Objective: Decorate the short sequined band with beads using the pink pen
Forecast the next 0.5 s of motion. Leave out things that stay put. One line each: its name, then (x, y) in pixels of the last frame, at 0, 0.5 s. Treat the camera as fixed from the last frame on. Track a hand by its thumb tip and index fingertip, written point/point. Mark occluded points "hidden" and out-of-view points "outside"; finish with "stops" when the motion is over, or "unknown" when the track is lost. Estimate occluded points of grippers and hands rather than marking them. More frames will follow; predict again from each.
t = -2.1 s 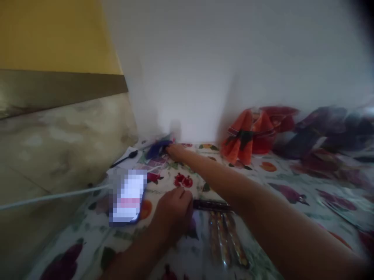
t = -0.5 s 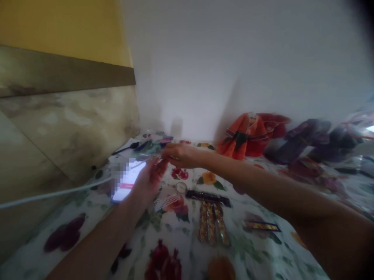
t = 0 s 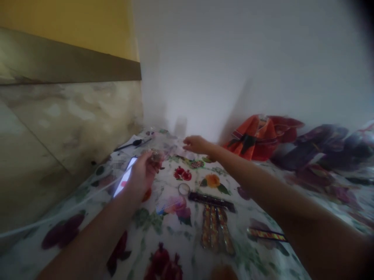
clear plastic bag of beads: (161, 156) (148, 151)
left hand: (153, 151)/(155, 151) (137, 147)/(137, 144)

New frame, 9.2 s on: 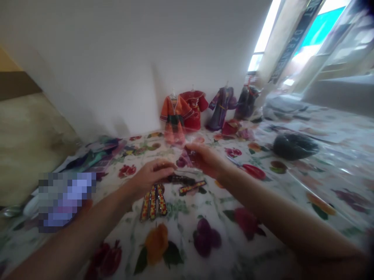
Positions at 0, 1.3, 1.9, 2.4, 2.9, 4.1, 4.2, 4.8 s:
clear plastic bag of beads: (178, 163) (196, 173) (201, 171) (197, 173) (194, 168) (186, 175) (185, 174) (169, 170)
left hand: (175, 168)/(175, 169) (191, 155)/(188, 158) (200, 155)/(199, 151) (199, 154)/(196, 148) (190, 151)/(187, 150) (177, 152)/(175, 160) (177, 152)/(175, 159) (171, 150)/(172, 159)
right hand: (186, 145)/(185, 150) (205, 160)/(208, 164) (205, 147)/(201, 156) (202, 154)/(206, 155) (204, 135)/(209, 135) (183, 150)/(186, 157) (184, 147)/(186, 150) (176, 152)/(175, 157)

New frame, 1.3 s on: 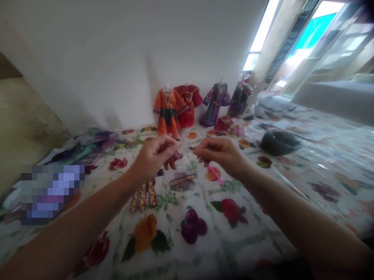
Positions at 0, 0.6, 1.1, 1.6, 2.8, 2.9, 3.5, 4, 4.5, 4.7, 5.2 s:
clear plastic bag of beads: (185, 165) (189, 162) (186, 165) (184, 160) (175, 167) (175, 166) (159, 162) (163, 155) (167, 149) (173, 154) (175, 155)
left hand: (180, 147)/(178, 150) (189, 148)/(188, 143) (189, 146)/(186, 140) (180, 143)/(177, 143) (168, 145)/(165, 152) (167, 144)/(165, 151) (161, 142)/(162, 151) (160, 140)/(159, 149) (168, 151)/(166, 157) (169, 153)/(166, 157) (167, 153)/(162, 156)
right hand: (194, 152)/(196, 156) (194, 140)/(190, 148) (191, 147)/(195, 147) (194, 128)/(198, 128) (173, 142)/(177, 150) (174, 140)/(176, 143) (166, 144)/(165, 149) (171, 128)/(173, 136) (173, 120)/(175, 126) (177, 113)/(180, 118) (181, 112)/(184, 116)

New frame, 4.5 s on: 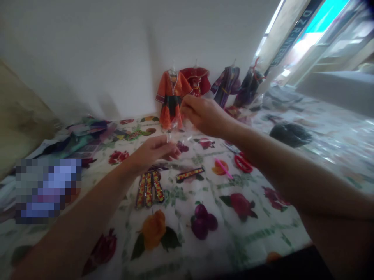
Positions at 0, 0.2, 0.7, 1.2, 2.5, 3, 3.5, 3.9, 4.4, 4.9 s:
clear plastic bag of beads: (177, 142) (184, 148) (185, 149) (186, 150) (178, 149) (171, 148) (173, 153) (172, 145) (174, 140) (167, 131)
left hand: (179, 145)/(176, 152) (181, 147)/(176, 152) (177, 147)/(170, 150) (176, 151)/(173, 148) (163, 146)/(161, 144) (165, 146)/(162, 143) (160, 148)/(159, 146) (164, 143)/(160, 142) (162, 153)/(167, 126) (160, 145)/(165, 141)
right hand: (184, 109)/(188, 115) (189, 99)/(194, 105) (193, 99)/(196, 104) (192, 97)/(194, 104) (209, 111)/(211, 116) (195, 121)/(197, 124) (215, 102)/(213, 113) (179, 144)/(175, 146) (181, 131)/(182, 135) (178, 141)/(174, 138)

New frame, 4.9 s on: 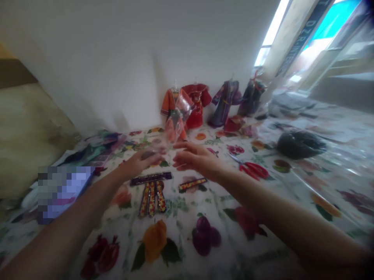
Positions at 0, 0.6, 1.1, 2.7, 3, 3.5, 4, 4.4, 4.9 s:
clear plastic bag of beads: (168, 142) (160, 146) (152, 150) (152, 151) (153, 150) (152, 148) (152, 153) (156, 151) (160, 150)
left hand: (162, 154)/(167, 150) (155, 166)/(161, 163) (146, 160)/(150, 161) unknown
right hand: (177, 151)/(175, 148) (184, 133)/(182, 126) (178, 141)/(181, 141) (178, 145)/(181, 145) (177, 139)/(180, 139) (174, 136)/(179, 136) (176, 153)/(178, 154) (180, 158)/(179, 158) (182, 159)/(181, 158)

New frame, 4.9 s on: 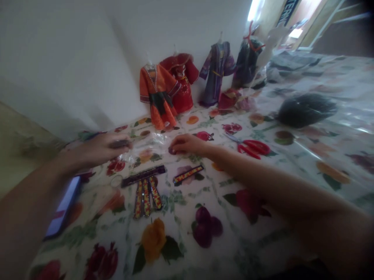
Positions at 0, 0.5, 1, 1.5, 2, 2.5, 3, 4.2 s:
clear plastic bag of beads: (146, 145) (148, 142) (150, 141) (149, 140) (149, 141) (143, 139) (139, 147) (147, 146)

